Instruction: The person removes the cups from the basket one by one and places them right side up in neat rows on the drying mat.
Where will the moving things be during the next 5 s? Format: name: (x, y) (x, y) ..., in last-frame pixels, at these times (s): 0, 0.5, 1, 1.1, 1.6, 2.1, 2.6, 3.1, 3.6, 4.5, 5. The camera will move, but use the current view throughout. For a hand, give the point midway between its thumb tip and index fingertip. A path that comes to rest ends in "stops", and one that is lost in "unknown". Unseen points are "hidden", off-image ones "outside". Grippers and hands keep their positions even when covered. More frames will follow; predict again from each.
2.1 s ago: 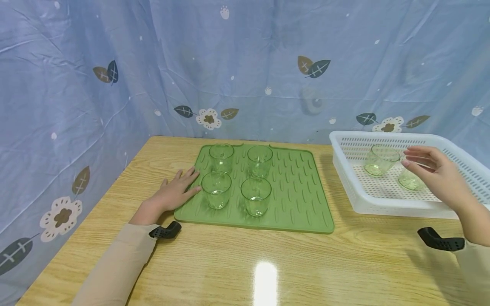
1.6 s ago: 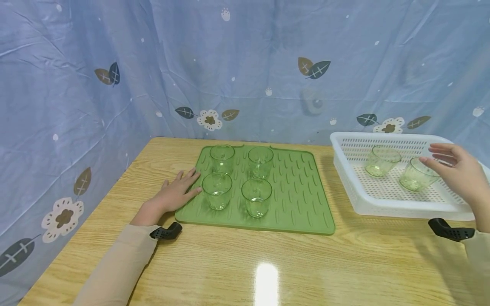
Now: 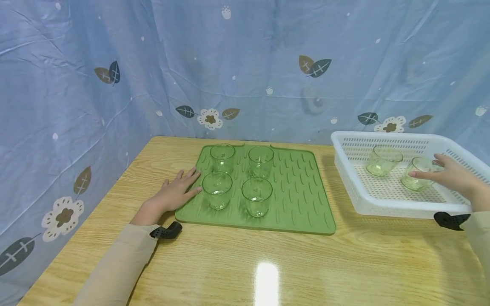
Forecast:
clear green glass cup: (420, 174) (420, 175) (421, 175) (420, 174) (425, 171) (427, 168) (428, 167) (434, 164) (421, 159) (382, 155) (361, 156)
right hand: (432, 163) (429, 168) (427, 167) (428, 166) (431, 161) (434, 155) (434, 154) (440, 149) (422, 147) (381, 147) (358, 148)

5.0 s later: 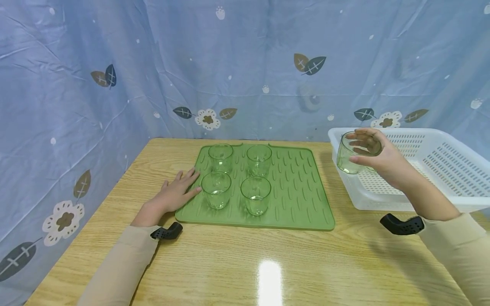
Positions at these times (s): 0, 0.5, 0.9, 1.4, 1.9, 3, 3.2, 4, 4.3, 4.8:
clear green glass cup: (356, 153) (337, 154) (324, 154) (309, 156) (298, 162) stops
right hand: (354, 145) (334, 145) (321, 144) (307, 147) (296, 154) (296, 150) (296, 150) (296, 153) (298, 154) (303, 155)

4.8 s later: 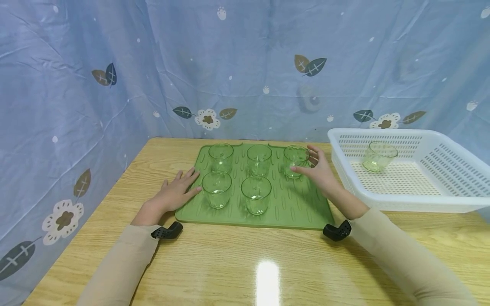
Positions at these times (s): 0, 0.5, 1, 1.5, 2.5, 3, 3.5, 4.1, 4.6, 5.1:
clear green glass cup: (379, 156) (379, 156) (379, 156) (379, 156) (379, 156) (379, 156) (379, 156) (377, 156) (380, 153) (384, 147)
right hand: (303, 155) (304, 153) (313, 142) (338, 117) (409, 102) (395, 126) (388, 143) (383, 152) (386, 146) (391, 139)

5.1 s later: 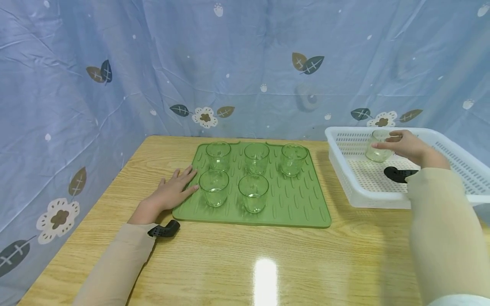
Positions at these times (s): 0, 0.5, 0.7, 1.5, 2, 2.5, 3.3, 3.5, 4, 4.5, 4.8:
clear green glass cup: (381, 145) (381, 140) (380, 137) (379, 129) (376, 127) (367, 124) (344, 135) (334, 141) (315, 154) (303, 167) (298, 180)
right hand: (387, 137) (388, 129) (386, 127) (383, 117) (378, 115) (368, 112) (336, 125) (328, 131) (307, 147) (293, 162) (292, 175)

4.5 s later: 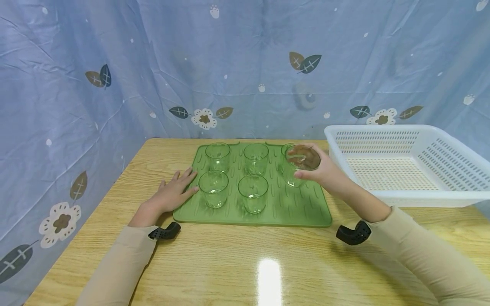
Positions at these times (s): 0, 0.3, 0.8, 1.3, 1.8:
clear green glass cup: (301, 165) (297, 178) (296, 193) (295, 194) hidden
right hand: (292, 161) (291, 174) (292, 191) (292, 194) unknown

